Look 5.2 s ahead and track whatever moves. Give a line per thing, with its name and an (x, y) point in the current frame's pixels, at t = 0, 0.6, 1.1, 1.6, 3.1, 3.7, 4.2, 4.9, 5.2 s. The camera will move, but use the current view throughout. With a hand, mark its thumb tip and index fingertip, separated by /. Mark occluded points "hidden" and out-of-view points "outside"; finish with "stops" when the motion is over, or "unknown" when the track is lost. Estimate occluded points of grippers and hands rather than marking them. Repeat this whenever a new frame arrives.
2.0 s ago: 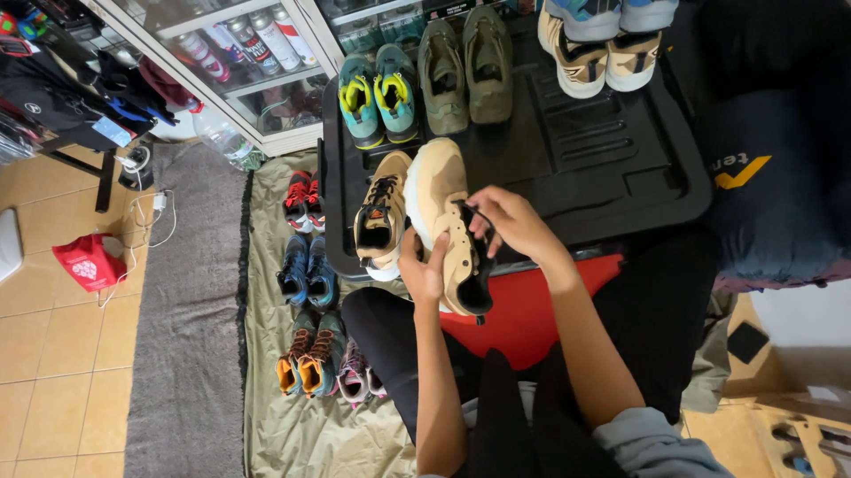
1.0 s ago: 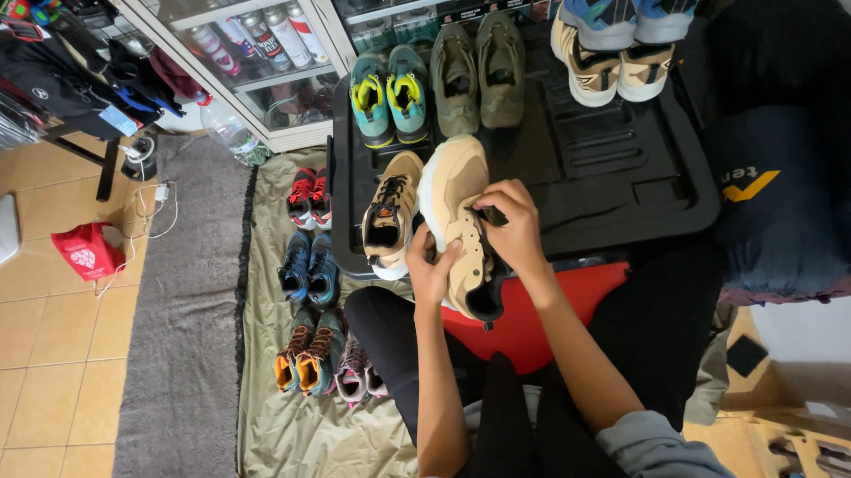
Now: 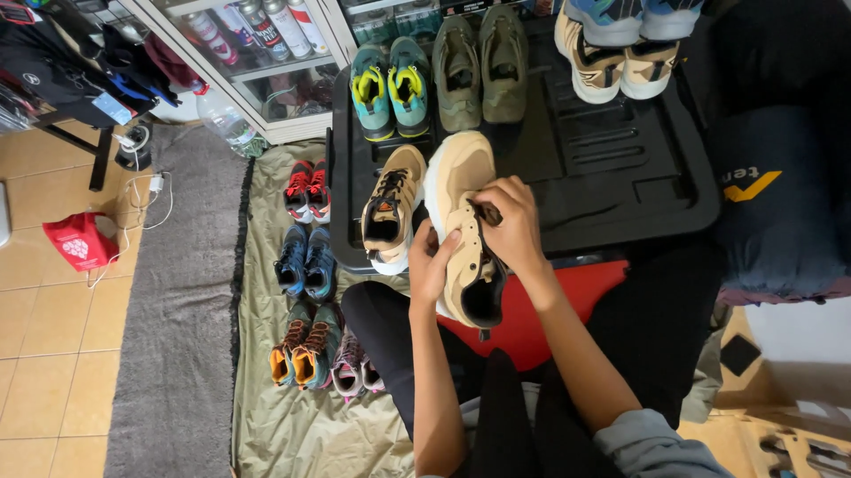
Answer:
beige sneaker with white sole: (464, 226) (469, 223) (474, 223) (457, 218) (443, 211) (416, 209) (399, 208) (454, 230) (458, 236)
black shoelace: (483, 212) (483, 214) (491, 215) (483, 209) (472, 203) (468, 202) (455, 190) (479, 198) (476, 208)
left hand: (461, 233)/(452, 221) (470, 238)/(458, 217) (475, 235)/(460, 217) (462, 234)/(443, 215) (430, 221)/(419, 209) (403, 221)/(396, 212) (413, 223)/(386, 223) (424, 235)/(428, 222) (414, 232)/(434, 222)
right hand: (469, 205)/(474, 205) (472, 207)/(475, 205) (472, 198)/(481, 207) (471, 205)/(475, 203) (481, 214)/(479, 214) (512, 215)/(514, 224) (511, 199)/(510, 183) (493, 217)/(486, 196) (485, 212)/(480, 204)

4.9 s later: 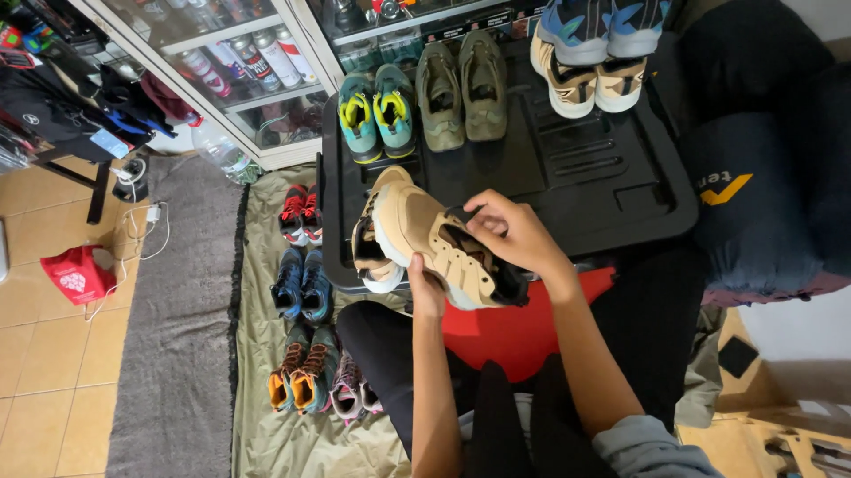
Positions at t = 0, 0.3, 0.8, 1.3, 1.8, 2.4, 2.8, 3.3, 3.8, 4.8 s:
black shoelace: (460, 214) (457, 223) (468, 230) (458, 234) (465, 221) (447, 231) (454, 220) (442, 220) (449, 227) (461, 230)
left hand: (411, 251)/(416, 239) (402, 248)/(422, 239) (390, 253)/(414, 241) (382, 243)/(417, 233) (385, 249)/(416, 238) (380, 244)/(413, 234) (392, 238)/(424, 232) (380, 243)/(413, 236) (391, 240)/(422, 234) (406, 245)/(422, 240)
right hand: (474, 231)/(466, 211) (466, 226)/(461, 219) (512, 205)/(519, 198) (466, 225)/(460, 198) (504, 184)/(502, 189) (461, 221)/(451, 208) (466, 203)/(465, 207) (509, 189)/(515, 153) (453, 222)/(452, 217) (465, 228)/(463, 224)

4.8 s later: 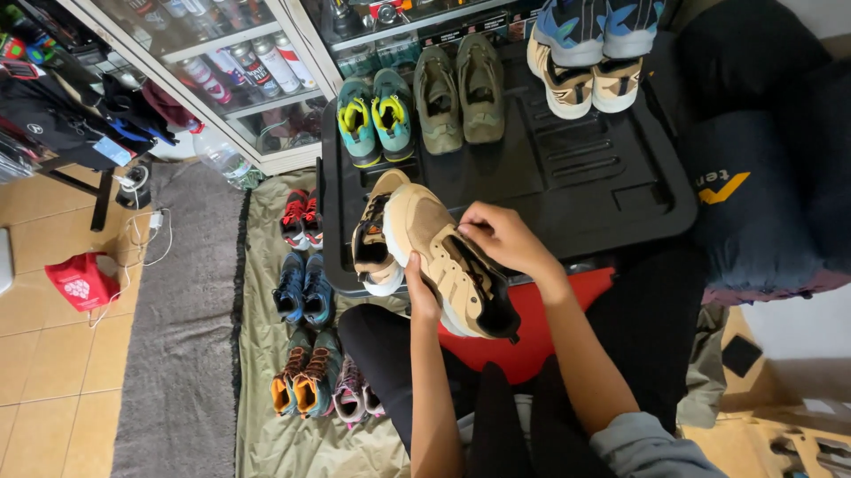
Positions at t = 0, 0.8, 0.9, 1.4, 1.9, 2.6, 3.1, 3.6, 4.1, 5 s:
beige sneaker with white sole: (445, 259) (444, 259) (443, 258) (449, 256) (449, 253) (435, 254) (447, 257) (457, 252) (451, 253) (418, 257)
black shoelace: (460, 232) (460, 229) (462, 225) (462, 218) (466, 212) (447, 228) (453, 231) (454, 223) (464, 231) (419, 252)
left hand: (406, 248)/(421, 243) (404, 249)/(422, 242) (403, 249)/(422, 242) (408, 232)/(421, 232) (409, 231)/(423, 236) (400, 217)/(401, 238) (417, 223)/(413, 243) (434, 223)/(415, 234) (430, 226)/(414, 234) (364, 241)/(395, 233)
right hand: (464, 230)/(462, 226) (464, 230)/(462, 230) (472, 222)/(469, 222) (463, 205)/(453, 207) (484, 196)/(476, 205) (455, 243)/(445, 223) (448, 234)/(445, 230) (449, 223)/(453, 225) (457, 233)/(453, 227) (426, 270)/(426, 268)

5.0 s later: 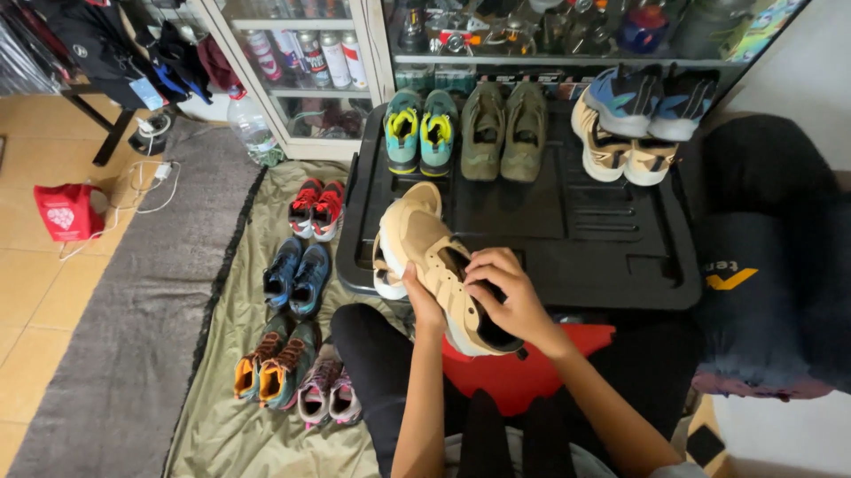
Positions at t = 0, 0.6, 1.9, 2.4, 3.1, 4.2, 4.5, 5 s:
beige sneaker with white sole: (443, 276) (471, 283) (479, 285) (481, 270) (479, 259) (527, 297) stops
black shoelace: (461, 268) (484, 252) (505, 284) (495, 259) hidden (501, 233) (505, 255) (521, 267)
left hand: (400, 247)/(423, 249) (422, 258)/(447, 259) (425, 258)/(440, 262) (457, 258)/(454, 259) (445, 267)/(437, 265) (471, 201)/(495, 208) (460, 210)/(487, 208) (486, 229)/(510, 240)
right hand: (464, 286)/(464, 285) (489, 245)/(484, 241) (496, 299)/(496, 280) (496, 269)/(493, 272) (502, 248)/(493, 252) (519, 251)/(516, 253) (540, 256)/(538, 277) (550, 264)/(555, 280)

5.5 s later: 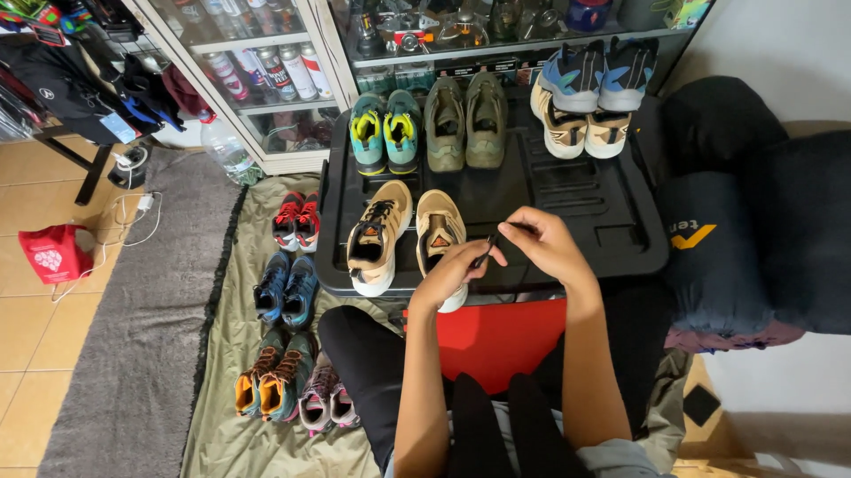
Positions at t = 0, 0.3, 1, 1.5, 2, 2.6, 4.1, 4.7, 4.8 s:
black shoelace: (488, 247) (487, 235) (452, 233) (462, 244) (487, 244) (491, 242) (490, 252) (454, 244) (451, 243)
left hand: (486, 244)/(500, 261) (475, 231)/(501, 246) (435, 217)/(460, 213) (435, 229)/(448, 231) (468, 238)/(484, 241) (487, 249)/(496, 256) (487, 258)/(495, 266) (436, 226)/(449, 233) (426, 226)/(439, 227)
right hand: (505, 230)/(505, 235) (505, 223)/(505, 230) (499, 251)/(495, 267) (494, 247)/(497, 261) (505, 238)/(504, 250) (502, 236)/(504, 236) (502, 237)/(500, 245) (504, 236)/(503, 244) (493, 246)/(491, 256)

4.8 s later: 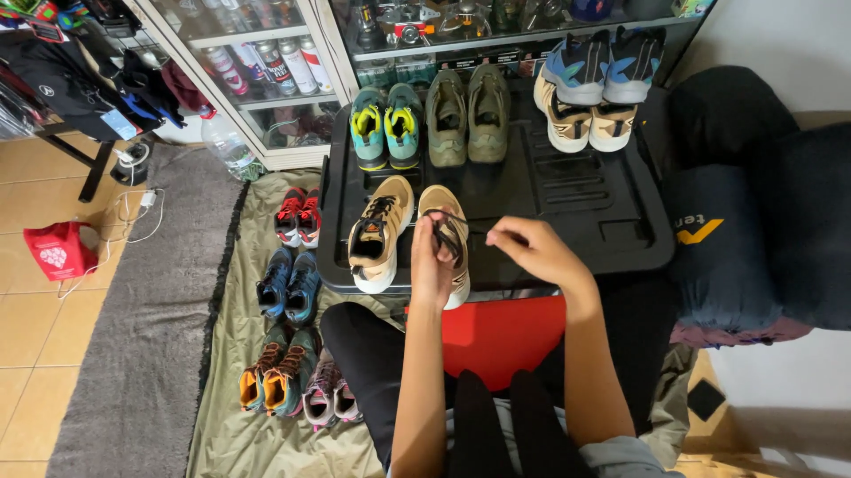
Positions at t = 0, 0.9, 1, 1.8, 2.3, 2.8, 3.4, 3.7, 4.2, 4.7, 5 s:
black shoelace: (451, 235) (443, 243) (443, 242) (450, 244) (474, 235) (492, 241) (443, 236) (435, 241) (458, 246) (481, 253) (427, 247)
left hand: (426, 218)/(438, 219) (415, 222)/(425, 217) (417, 221)/(428, 214) (426, 221)/(440, 215) (465, 230)/(478, 243) (498, 250)/(507, 258) (420, 220)/(432, 221) (408, 221)/(421, 223) (446, 227)/(458, 235) (487, 258)/(492, 272) (413, 230)/(414, 234)
right hand: (493, 238)/(492, 248) (483, 251)/(480, 256) (487, 240)/(485, 249) (507, 229)/(504, 231) (499, 235)/(494, 237) (499, 224)/(499, 225) (472, 250)/(470, 260) (463, 265)/(460, 274) (502, 232)/(499, 239) (491, 233)/(489, 230) (509, 213)/(505, 220)

